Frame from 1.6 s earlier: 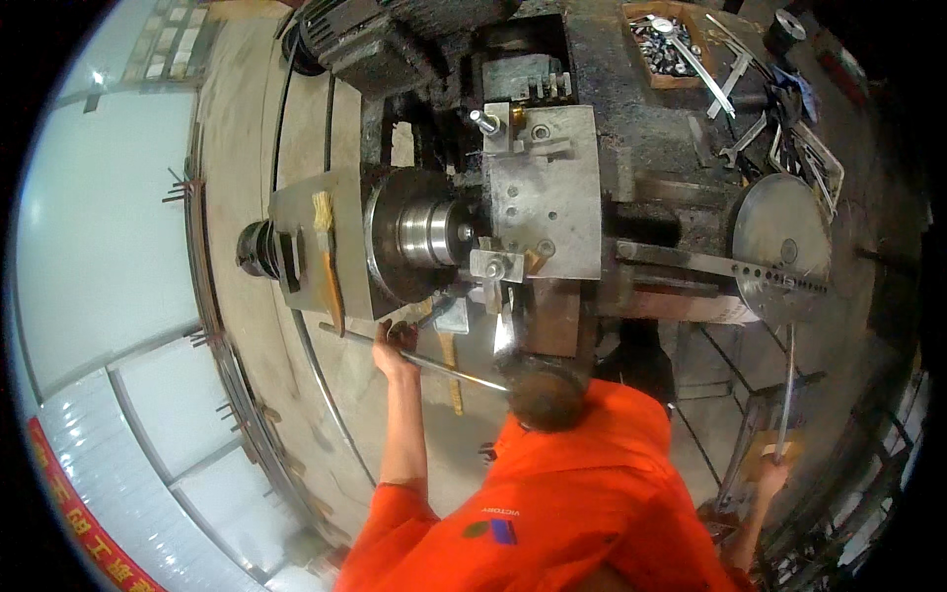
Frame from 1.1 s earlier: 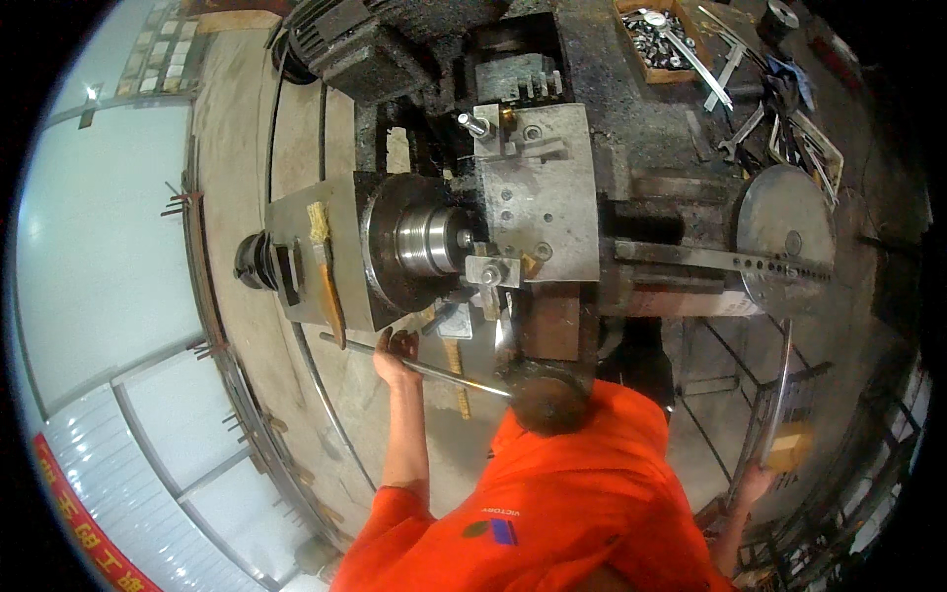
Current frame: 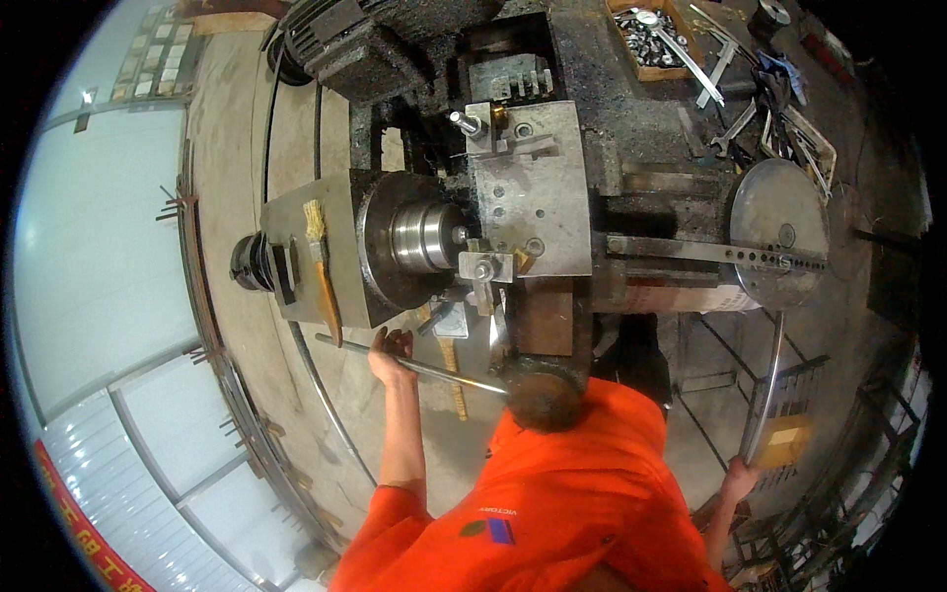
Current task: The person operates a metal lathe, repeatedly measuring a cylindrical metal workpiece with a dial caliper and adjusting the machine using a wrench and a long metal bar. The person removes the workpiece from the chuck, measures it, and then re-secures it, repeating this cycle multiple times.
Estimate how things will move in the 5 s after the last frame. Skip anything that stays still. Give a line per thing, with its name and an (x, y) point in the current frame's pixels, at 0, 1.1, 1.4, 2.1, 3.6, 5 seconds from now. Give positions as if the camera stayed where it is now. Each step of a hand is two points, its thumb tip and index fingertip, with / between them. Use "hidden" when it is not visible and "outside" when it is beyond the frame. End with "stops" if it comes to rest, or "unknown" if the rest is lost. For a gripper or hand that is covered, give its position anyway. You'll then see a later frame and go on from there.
long steel feed lever on disc: (771, 385) (768, 385) (768, 385) (766, 384) (846, 288) hidden
steel lathe tool slide: (531, 192) (532, 191) (532, 190) (531, 191) (561, 190) (563, 186)
left hand: (379, 331)/(391, 333) (378, 330)/(388, 329) (379, 331)/(387, 329) (382, 332)/(386, 331) (381, 341)/(395, 330) (380, 372)/(375, 362)
right hand: (743, 459)/(742, 465) (738, 458)/(735, 467) (733, 461)/(733, 469) (732, 463)/(728, 471) (864, 319)/(881, 299) (513, 217)/(520, 204)

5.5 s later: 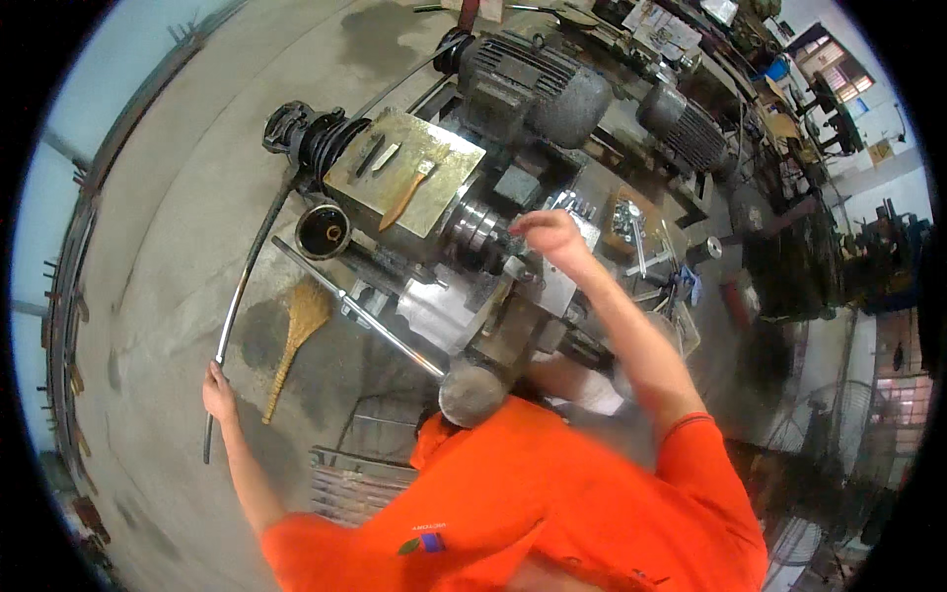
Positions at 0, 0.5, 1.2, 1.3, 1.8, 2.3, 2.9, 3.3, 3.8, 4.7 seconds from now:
small cylindrical metal workpiece: (512, 229) (530, 262) (555, 312) (573, 317) (561, 309) (564, 308) (585, 303) (583, 313) (585, 324) (585, 326)
dial caliper: (638, 234) (638, 234) (638, 234) (638, 234) (638, 234) (642, 227) (694, 270) (707, 297) (702, 306) (695, 306)
long metal chuck clamping bar: (237, 303) (253, 311) (276, 333) stops
left hand: (211, 360)/(213, 366) (239, 380)/(238, 389) (579, 324)/(593, 300) (593, 321)/(599, 302) (600, 309)/(597, 298) (612, 316)/(610, 295) (625, 319)/(625, 296) (624, 328)/(622, 307) (629, 340)/(624, 323) (627, 341)/(628, 324)
right hand: (521, 245)/(512, 238) (482, 251)/(481, 243) (610, 329)/(598, 315) (625, 325)/(612, 306) (641, 243)/(626, 248) (642, 223)/(638, 228) (682, 309)/(671, 283) (680, 350)/(665, 313) (681, 358)/(663, 326) (686, 349)/(680, 339)

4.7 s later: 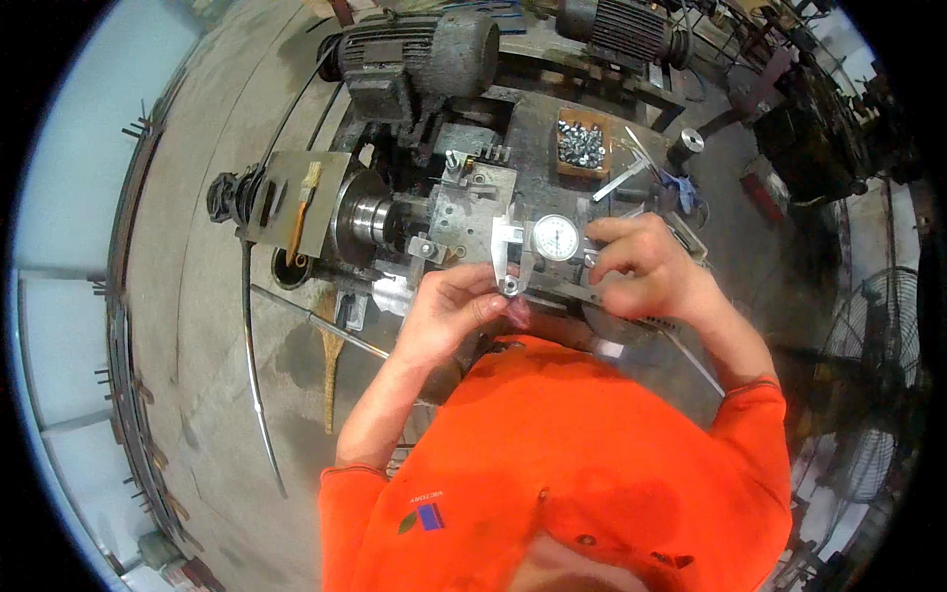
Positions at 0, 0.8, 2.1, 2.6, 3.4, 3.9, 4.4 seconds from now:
small cylindrical metal workpiece: (511, 284) (509, 284) (515, 286) (520, 289) (534, 292) stops
dial caliper: (570, 241) (570, 243) (593, 250) (592, 252) (593, 258) (595, 259) (600, 252)
left hand: (507, 303)/(519, 280) (506, 301)/(517, 275) (507, 302)/(524, 276) (511, 304)/(530, 280) (527, 304)/(542, 284) (522, 304)/(543, 290) (531, 299)/(543, 275)
right hand: (617, 288)/(604, 278) (611, 288)/(598, 277) (605, 297)/(617, 288) (610, 298)/(620, 286) (621, 300)/(628, 290) (616, 301)/(635, 291) (619, 296)/(637, 287)

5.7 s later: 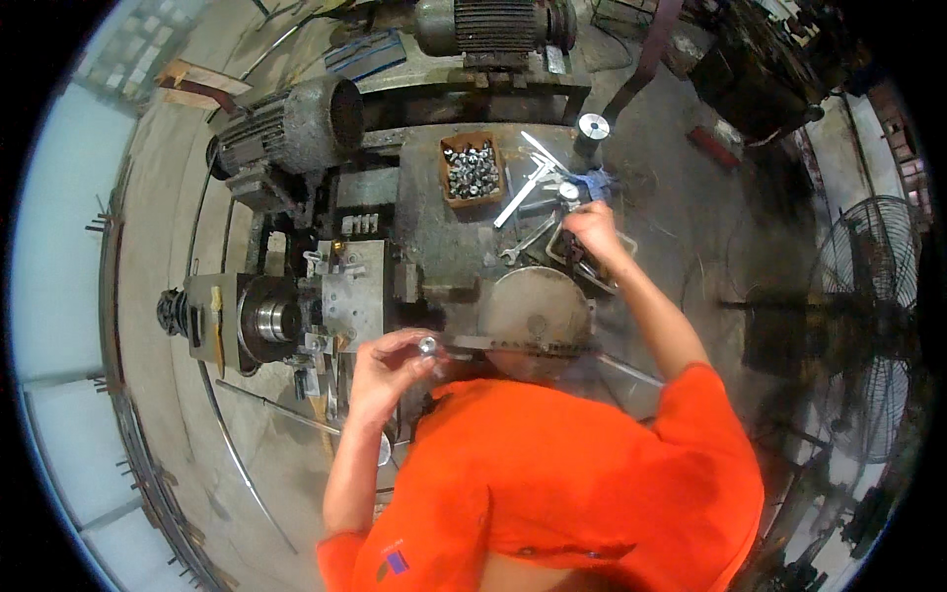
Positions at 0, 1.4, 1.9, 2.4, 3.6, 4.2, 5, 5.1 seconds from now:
small cylindrical metal workpiece: (428, 346) (407, 309) hidden hidden (547, 303) hidden hidden hidden
dial caliper: (573, 204) (541, 174) stops
cardboard box of metal parts: (472, 169) (472, 169) (472, 169) (474, 171) (641, 334) (594, 543) (604, 515) (607, 515)
empty cardboard box: hidden hidden hidden hidden (620, 496) (620, 496) (590, 321) (538, 229)
left hand: (437, 360)/(434, 337) (405, 318)/(420, 298) (416, 283)/(430, 284) (447, 187)/(438, 190) (550, 304)/(558, 297) (583, 470)/(580, 451) (546, 314)/(545, 304) (496, 249)/(494, 243)
right hand: (572, 220)/(578, 221) (522, 190)/(529, 192) (510, 190)/(516, 183) (493, 180)/(500, 184) (647, 381)/(649, 361) (578, 555)/(576, 553) (615, 528)/(621, 525) (625, 524)/(632, 520)

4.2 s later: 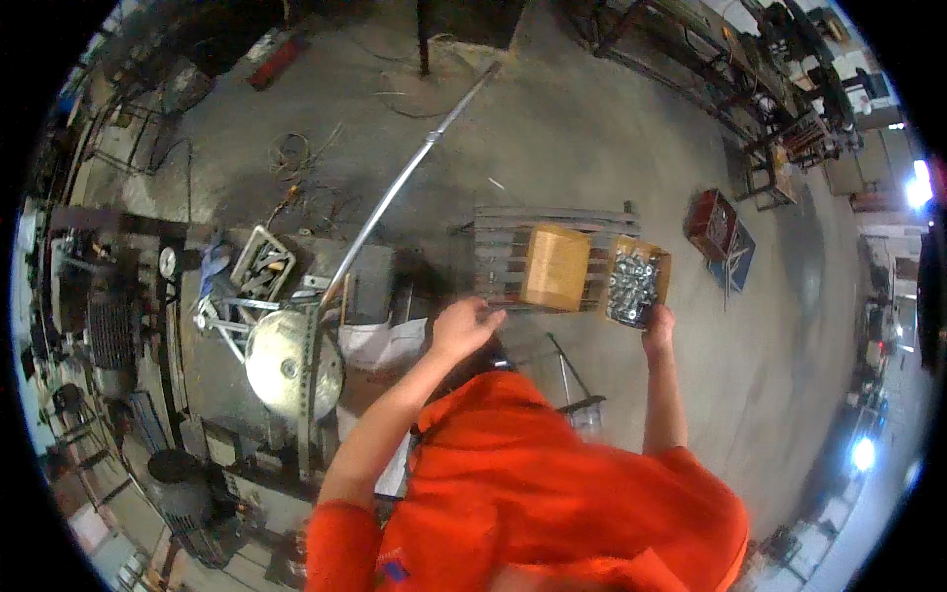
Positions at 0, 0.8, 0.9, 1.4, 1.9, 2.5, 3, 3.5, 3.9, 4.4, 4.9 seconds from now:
small cylindrical metal workpiece: hidden hidden hidden hidden hidden outside (311, 589) hidden hidden hidden hidden
cardboard box of metal parts: (635, 284) (603, 263) (601, 261) (590, 272) hidden hidden hidden hidden hidden hidden hidden
empty cardboard box: (556, 266) (254, 350) (201, 379) (223, 382) (215, 401) stops
left hand: (499, 313)/(481, 308) (262, 382)/(263, 374) (229, 406)/(232, 401) (222, 398)/(226, 407) (261, 461)/(250, 428) outside/(329, 591) outside outside outside outside outside
right hand: (651, 303)/(649, 304) (625, 250)/(627, 239) (621, 238)/(620, 227) (619, 228)/(615, 218) (333, 416)/(303, 425) outside (327, 571)/(317, 574) (304, 538)/(301, 531) (298, 551)/(293, 539) (299, 535)/(290, 528) (301, 549)/(294, 545)

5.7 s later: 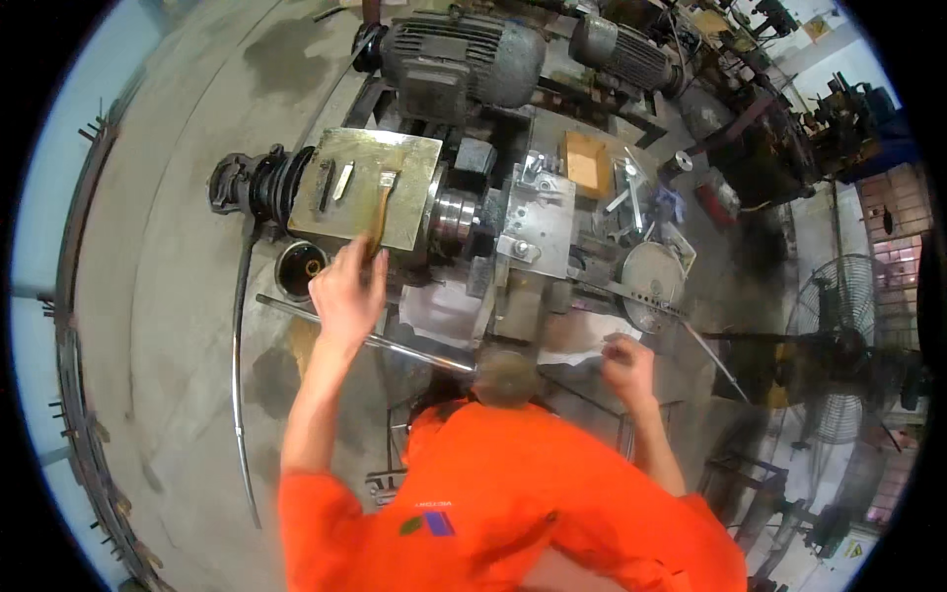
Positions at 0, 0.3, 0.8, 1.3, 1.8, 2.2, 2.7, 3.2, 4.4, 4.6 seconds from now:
wooden-handled paintbrush: (382, 207) (385, 193) (460, 243) (480, 247) (375, 198) (363, 212) stops
steel feed lever with round hub: (377, 340) (377, 340) (377, 340) (377, 340) (377, 340) (377, 340) (356, 346) (370, 337) (388, 332) (384, 333)
long steel feed lever on disc: (716, 360) (716, 360) (716, 360) (716, 360) (716, 360) (706, 360) (685, 392) (669, 404) (634, 420) (634, 419)
left hand: (384, 254)/(370, 233) (377, 242)/(364, 223) (420, 276)/(416, 263) (453, 262)/(449, 259) (361, 247)/(354, 223) (316, 365)/(308, 353) (346, 328)/(347, 318) (296, 342)/(299, 340) (309, 305)/(314, 308) (306, 306)/(312, 308)
right hand: (611, 361)/(610, 350) (618, 361)/(617, 350) (620, 380)/(619, 369) (625, 374)/(623, 364) (687, 350)/(688, 340) (701, 370)/(711, 354) (682, 401)/(691, 391) (673, 445)/(678, 444) (625, 482)/(627, 482) (623, 484)/(626, 483)

